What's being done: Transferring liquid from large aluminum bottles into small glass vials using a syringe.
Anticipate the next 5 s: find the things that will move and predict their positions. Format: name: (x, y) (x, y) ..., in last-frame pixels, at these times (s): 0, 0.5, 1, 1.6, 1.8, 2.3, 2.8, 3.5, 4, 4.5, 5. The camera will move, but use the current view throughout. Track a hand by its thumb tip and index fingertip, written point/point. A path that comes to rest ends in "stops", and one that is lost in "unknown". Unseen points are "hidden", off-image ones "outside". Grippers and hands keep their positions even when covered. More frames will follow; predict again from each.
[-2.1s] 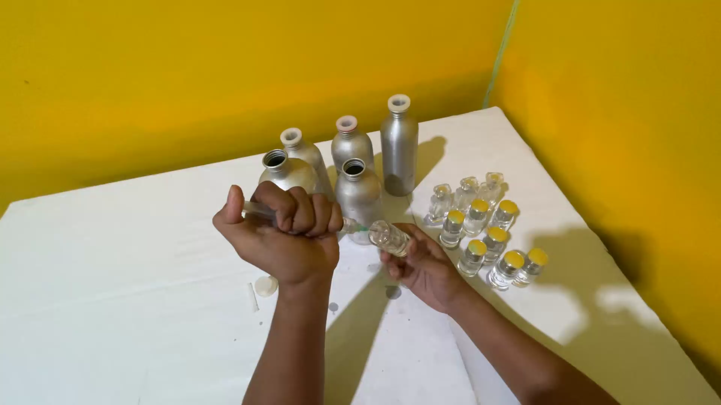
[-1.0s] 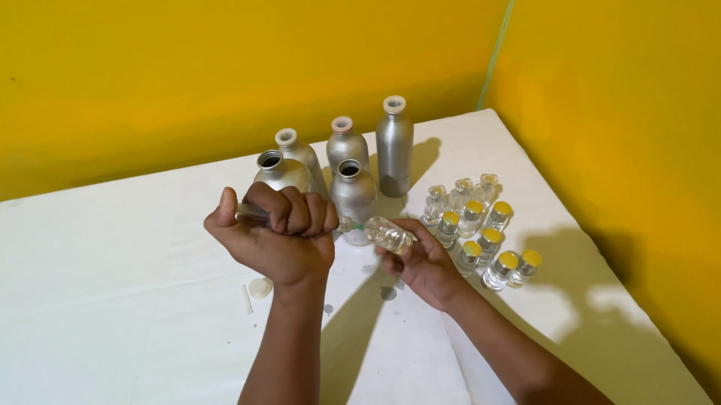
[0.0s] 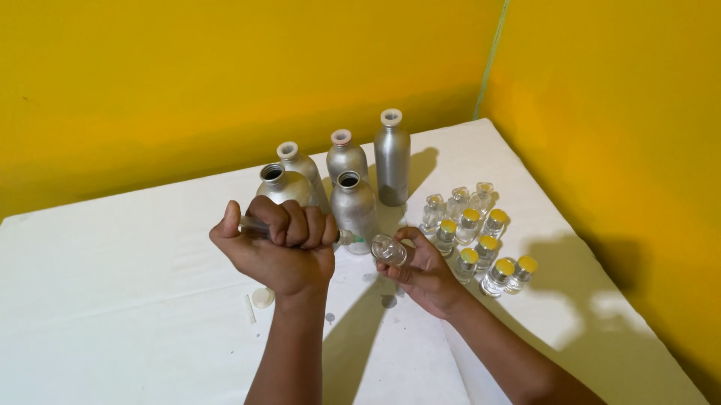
right hand: (390, 269)/(398, 236) (394, 266)/(392, 230) (397, 262)/(396, 229) (394, 266)/(396, 230) (405, 253)/(400, 227) (423, 233)/(389, 242) (419, 239)/(393, 238) (417, 241)/(390, 237) (394, 267)/(397, 235) (392, 270)/(397, 236) (422, 240)/(387, 245)

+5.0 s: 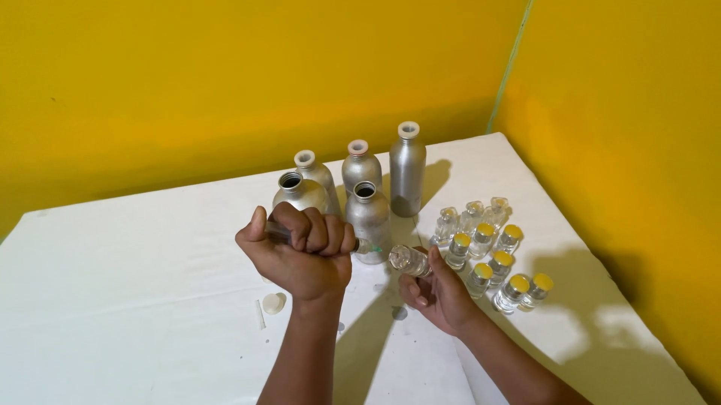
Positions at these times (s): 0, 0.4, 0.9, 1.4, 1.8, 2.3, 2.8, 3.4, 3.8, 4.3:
left hand: (250, 213)/(287, 249) (255, 214)/(292, 250) (254, 213)/(292, 250) (261, 212)/(293, 248) (254, 212)/(288, 247) (253, 212)/(285, 246) (249, 215)/(283, 247) (253, 211)/(283, 244) (255, 213)/(285, 244) (263, 204)/(287, 235)
right hand: (436, 250)/(400, 253) (410, 272)/(405, 244) (409, 275)/(407, 242) (429, 258)/(404, 245) (435, 249)/(407, 271) (407, 277)/(411, 242) (409, 275)/(411, 239) (442, 241)/(417, 296) (413, 272)/(401, 251) (421, 266)/(401, 261)

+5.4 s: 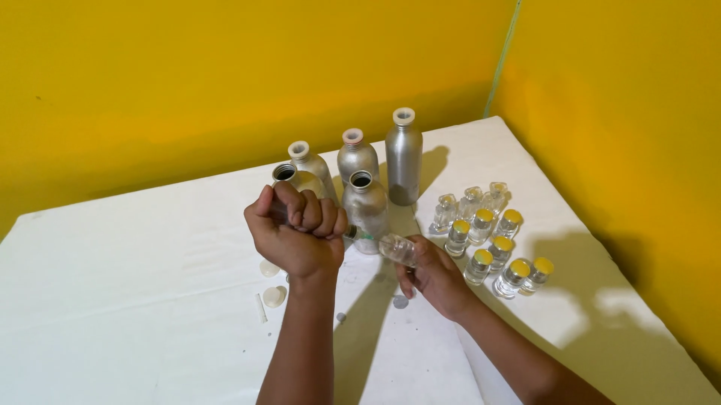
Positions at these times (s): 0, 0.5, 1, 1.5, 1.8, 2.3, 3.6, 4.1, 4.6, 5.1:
clear plastic syringe with green needle hub: (314, 220) (313, 219) (311, 220) (313, 220) (316, 220) (317, 223) (319, 222) (310, 212) (245, 191) (222, 166)
left hand: (260, 190)/(286, 224) (254, 197)/(286, 226) (256, 196)/(282, 227) (259, 198)/(283, 227) (253, 196)/(287, 226) (263, 196)/(288, 229) (269, 196)/(290, 226) (245, 196)/(282, 197) (196, 197)/(205, 161) (192, 169)/(201, 134)
right hand: (418, 246)/(398, 248) (398, 268)/(401, 239) (402, 266)/(402, 236) (404, 263)/(398, 237) (402, 265)/(405, 239) (408, 263)/(394, 245) (412, 261)/(393, 244) (404, 264)/(405, 234) stops

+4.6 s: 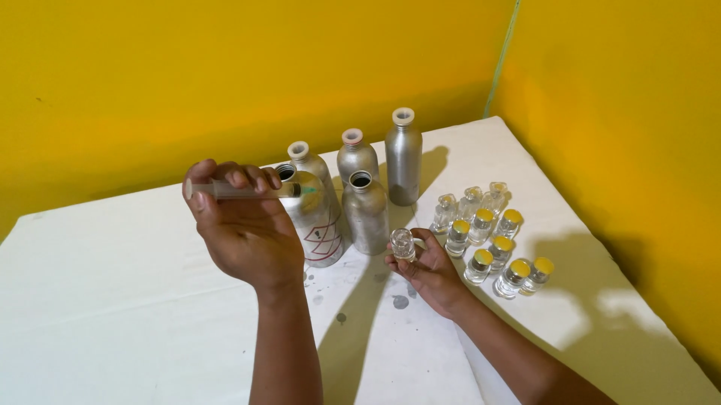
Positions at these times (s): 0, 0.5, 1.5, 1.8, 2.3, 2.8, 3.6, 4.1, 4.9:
clear plastic syringe with green needle hub: (246, 191) (223, 166) (274, 157) (275, 154) (273, 153) (272, 151) (182, 168) (291, 238) (321, 231)
left hand: (197, 197)/(206, 161) (193, 169)/(202, 134) (262, 143)/(280, 140) (260, 137)/(277, 125) (260, 134)/(272, 117) (257, 133)/(270, 116) (120, 191)/(154, 150) (201, 247)/(278, 257) (253, 210)/(301, 243)
right hand: (401, 261)/(409, 233) (401, 263)/(410, 235) (401, 261)/(406, 235) (399, 262)/(405, 236) (399, 262)/(404, 235) (401, 262)/(406, 236) (423, 249)/(407, 231) (420, 255)/(410, 229) (431, 240)/(408, 257)

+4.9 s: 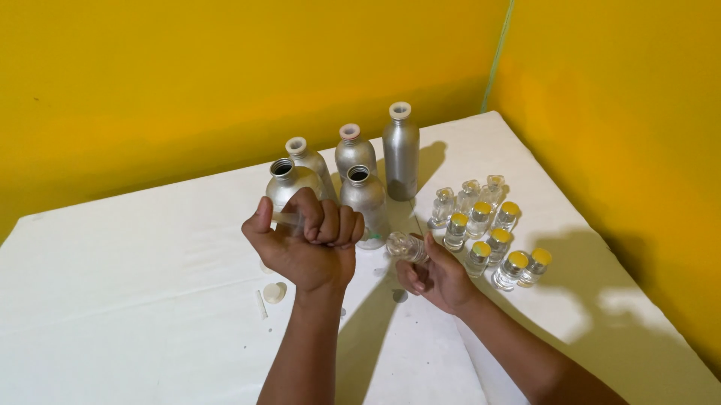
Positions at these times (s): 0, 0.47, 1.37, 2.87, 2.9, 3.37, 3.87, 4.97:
left hand: (249, 204)/(298, 237) (251, 200)/(300, 234) (241, 196)/(295, 230) (259, 197)/(304, 234) (260, 197)/(304, 234) (269, 193)/(307, 229) (262, 188)/(312, 226) (270, 194)/(306, 229)
right hand: (429, 235)/(406, 251) (417, 252)/(396, 233) (410, 255)/(402, 227) (403, 262)/(404, 229) (402, 263)/(404, 229) (401, 264)/(403, 231) (413, 252)/(399, 232) (405, 257)/(403, 228)

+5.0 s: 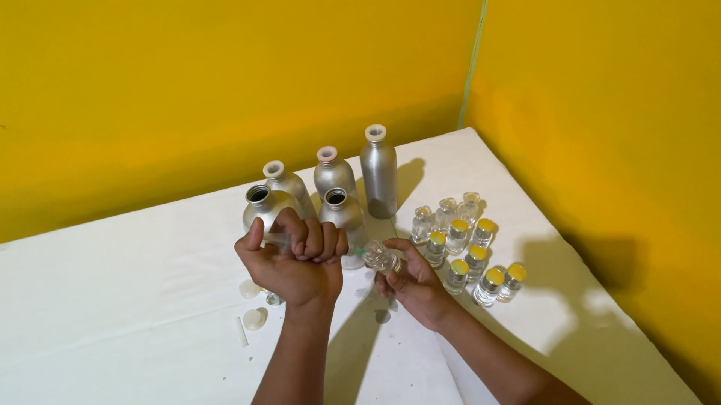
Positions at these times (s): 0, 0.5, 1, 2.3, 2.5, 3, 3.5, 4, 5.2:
clear plastic syringe with green needle hub: (306, 244) (307, 243) (307, 241) (316, 243) (315, 242) (313, 243) (309, 243) (305, 241) (231, 208)
left hand: (251, 221)/(288, 253) (251, 224)/(285, 254) (241, 220)/(287, 251) (266, 216)/(297, 250) (265, 216)/(296, 248) (257, 216)/(294, 248) (254, 222)/(286, 251) (243, 218)/(282, 247) (210, 208)/(207, 195)
right hand: (389, 274)/(387, 245) (419, 240)/(405, 290) (394, 268)/(390, 243) (417, 244)/(399, 294) (391, 271)/(382, 245) (383, 284)/(386, 251) (387, 279)/(389, 247) (401, 261)/(384, 244) (410, 248)/(390, 270)

